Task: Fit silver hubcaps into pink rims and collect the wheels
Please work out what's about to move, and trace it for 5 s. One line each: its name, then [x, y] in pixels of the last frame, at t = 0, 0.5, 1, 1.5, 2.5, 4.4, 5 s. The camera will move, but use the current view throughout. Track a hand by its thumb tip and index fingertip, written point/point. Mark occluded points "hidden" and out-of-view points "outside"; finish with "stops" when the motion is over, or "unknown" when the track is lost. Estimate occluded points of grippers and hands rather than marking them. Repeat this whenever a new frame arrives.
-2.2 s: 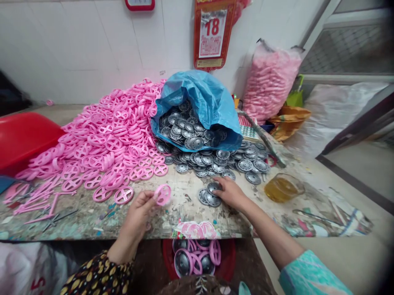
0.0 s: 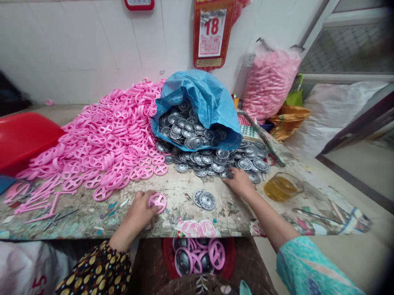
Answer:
pink wheel rim: [158, 202] [178, 208] [193, 206] [190, 225] hidden hidden hidden
silver hubcap: [227, 175] [226, 171] [194, 207] [190, 227] hidden hidden hidden
pink wheel rim: [145, 172] [145, 172] [145, 172] [145, 172] [176, 200] hidden hidden
silver hubcap: [207, 201] [207, 201] [207, 201] [207, 201] [200, 199] hidden hidden
pink wheel rim: [161, 169] [161, 169] [161, 169] [161, 169] [161, 169] [170, 188] [187, 206]
silver hubcap: hidden hidden [210, 183] [210, 183] [210, 183] [213, 190] [187, 208]
left hand: [158, 204]/[156, 193] [177, 205]/[176, 202] [189, 204]/[188, 201] [191, 219]/[189, 219] [169, 203]/[166, 203] [171, 191]/[168, 189] [186, 205]/[185, 202]
right hand: [224, 179]/[229, 170] [221, 172]/[226, 170] [198, 201]/[200, 201] [192, 224]/[191, 223] [203, 194]/[207, 195] [213, 187]/[212, 183] [190, 203]/[190, 194]

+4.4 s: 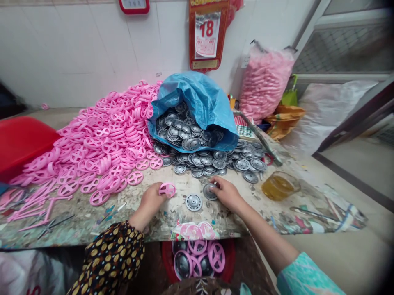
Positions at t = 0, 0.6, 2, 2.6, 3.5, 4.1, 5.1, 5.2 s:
pink wheel rim: [167, 190] [184, 208] hidden hidden hidden hidden hidden hidden
silver hubcap: [211, 191] [184, 210] hidden hidden hidden hidden hidden hidden
pink wheel rim: hidden hidden [119, 187] [121, 183] [171, 210] [178, 217] [184, 228] [189, 237]
silver hubcap: [193, 202] hidden [196, 193] [204, 193] [173, 209] [176, 223] [184, 237] [189, 246]
left hand: [169, 193]/[166, 191] [183, 207]/[183, 204] [123, 188]/[117, 186] [129, 182]/[124, 184] [174, 217]/[168, 203] [175, 223]/[177, 216] [184, 225]/[186, 225] [180, 226]/[181, 221]
right hand: [211, 187]/[210, 184] [187, 205]/[187, 195] [204, 199]/[196, 187] [206, 191]/[203, 184] [178, 204]/[175, 199] [181, 217]/[178, 214] [187, 224]/[181, 223] [192, 239]/[187, 240]

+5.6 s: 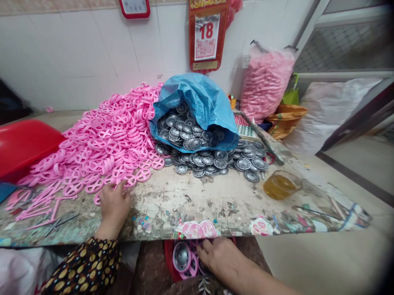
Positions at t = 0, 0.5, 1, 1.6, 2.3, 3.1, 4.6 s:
pink wheel rim: [103, 197] [154, 194] [172, 206] [184, 216] [192, 258] [192, 258] hidden
silver hubcap: hidden [226, 168] [198, 196] [185, 218] [192, 258] [192, 258] hidden
pink wheel rim: hidden [115, 185] [115, 185] [115, 185] [115, 185] [142, 191] [197, 260]
silver hubcap: hidden hidden hidden hidden hidden [221, 175] [197, 260]
left hand: [127, 189]/[126, 182] [150, 198]/[151, 197] [177, 205]/[174, 198] [185, 211]/[186, 207] [126, 190]/[122, 182] [140, 202]/[144, 200] [161, 210]/[162, 202]
right hand: [211, 256]/[201, 254] [222, 170]/[219, 163] [203, 191]/[200, 188] [187, 212]/[183, 210] [202, 211]/[198, 207] [220, 178]/[217, 174] [198, 258]/[194, 257]

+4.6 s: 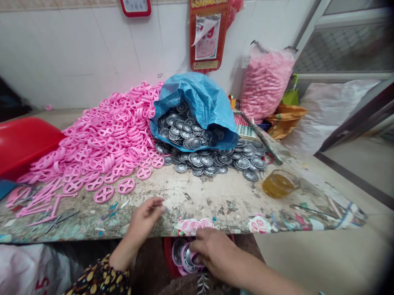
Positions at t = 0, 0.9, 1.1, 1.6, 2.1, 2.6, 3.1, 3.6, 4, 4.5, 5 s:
pink wheel rim: [197, 256] [208, 253] stops
silver hubcap: [197, 256] [208, 253] stops
pink wheel rim: [126, 186] [174, 201] [175, 198] [185, 203] [185, 216] [196, 255] [196, 255] [196, 255] [196, 255] hidden hidden
silver hubcap: hidden [207, 165] [210, 170] [186, 203] [185, 217] [196, 255] [196, 255] [196, 255] [196, 255] hidden hidden
pink wheel rim: [145, 172] [145, 172] [145, 172] [145, 172] [145, 172] [145, 172] [145, 172] [180, 197] [185, 210] [197, 260] [188, 256]
silver hubcap: hidden hidden hidden [193, 179] [193, 179] [193, 179] [190, 190] [185, 194] [186, 211] [197, 261] [187, 256]
pink wheel rim: [104, 194] [104, 194] [104, 194] [104, 194] [104, 194] [104, 194] [104, 194] [104, 194] [104, 194] [104, 194] [128, 192]
left hand: [162, 207]/[162, 200] [172, 210]/[178, 204] [169, 197]/[170, 197] [179, 200]/[176, 200] [185, 209]/[180, 210] [171, 210]/[168, 209] [145, 179]/[145, 176] [174, 197]/[171, 195] [184, 205]/[180, 205] [125, 193]/[124, 191] [129, 195]/[127, 197]
right hand: [197, 254]/[194, 254] [206, 166]/[210, 158] [214, 167]/[213, 165] [190, 201]/[189, 191] [186, 214]/[186, 208] [188, 196]/[186, 191] [190, 193]/[189, 186] [190, 191]/[192, 193] [186, 205]/[183, 202] [194, 253]/[193, 249] [194, 183]/[194, 175]

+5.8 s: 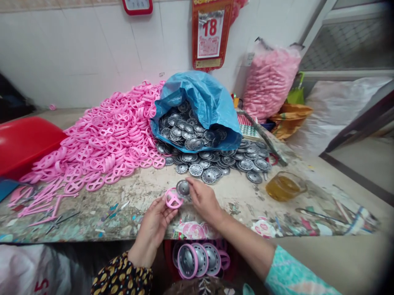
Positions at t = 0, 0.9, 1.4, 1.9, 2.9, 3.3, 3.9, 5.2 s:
pink wheel rim: [174, 198] [185, 218] [212, 249] [212, 249] [212, 249] [212, 249] hidden hidden
silver hubcap: [183, 188] [185, 220] [211, 248] [211, 248] [211, 248] [211, 248] hidden hidden
pink wheel rim: hidden hidden hidden [123, 172] [177, 202] [182, 213] [218, 262] hidden
silver hubcap: [209, 176] [209, 176] [209, 176] [208, 184] [180, 199] [182, 215] [218, 263] hidden
left hand: [168, 199]/[166, 198] [188, 219]/[182, 212] [175, 223]/[175, 222] [130, 178]/[130, 175] [171, 204]/[168, 201] [181, 211]/[176, 207] [173, 230]/[174, 224] [168, 254]/[170, 241]
right hand: [191, 187]/[184, 180] [186, 213]/[186, 208] [208, 195]/[204, 188] [208, 185]/[206, 178] [185, 198]/[185, 194] [183, 211]/[180, 206] [222, 258]/[217, 259] [235, 241]/[232, 244]

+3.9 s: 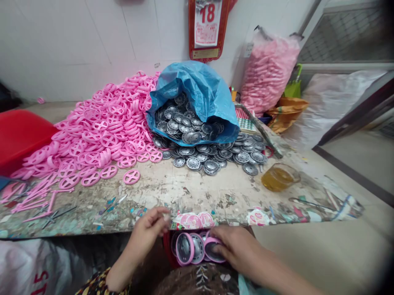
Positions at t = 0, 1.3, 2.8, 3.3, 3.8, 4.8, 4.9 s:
red plastic basket: [198, 247] [197, 244] [209, 256] [203, 252] stops
pink wheel rim: [131, 177] [131, 177] [131, 177] [131, 177] [131, 177] [155, 189] [160, 193]
left hand: [171, 221]/[172, 216] [166, 243]/[168, 232] [180, 253]/[174, 232] [175, 248]/[166, 227] unknown
right hand: [218, 245]/[213, 246] [231, 230]/[228, 232] [241, 239]/[233, 231] unknown

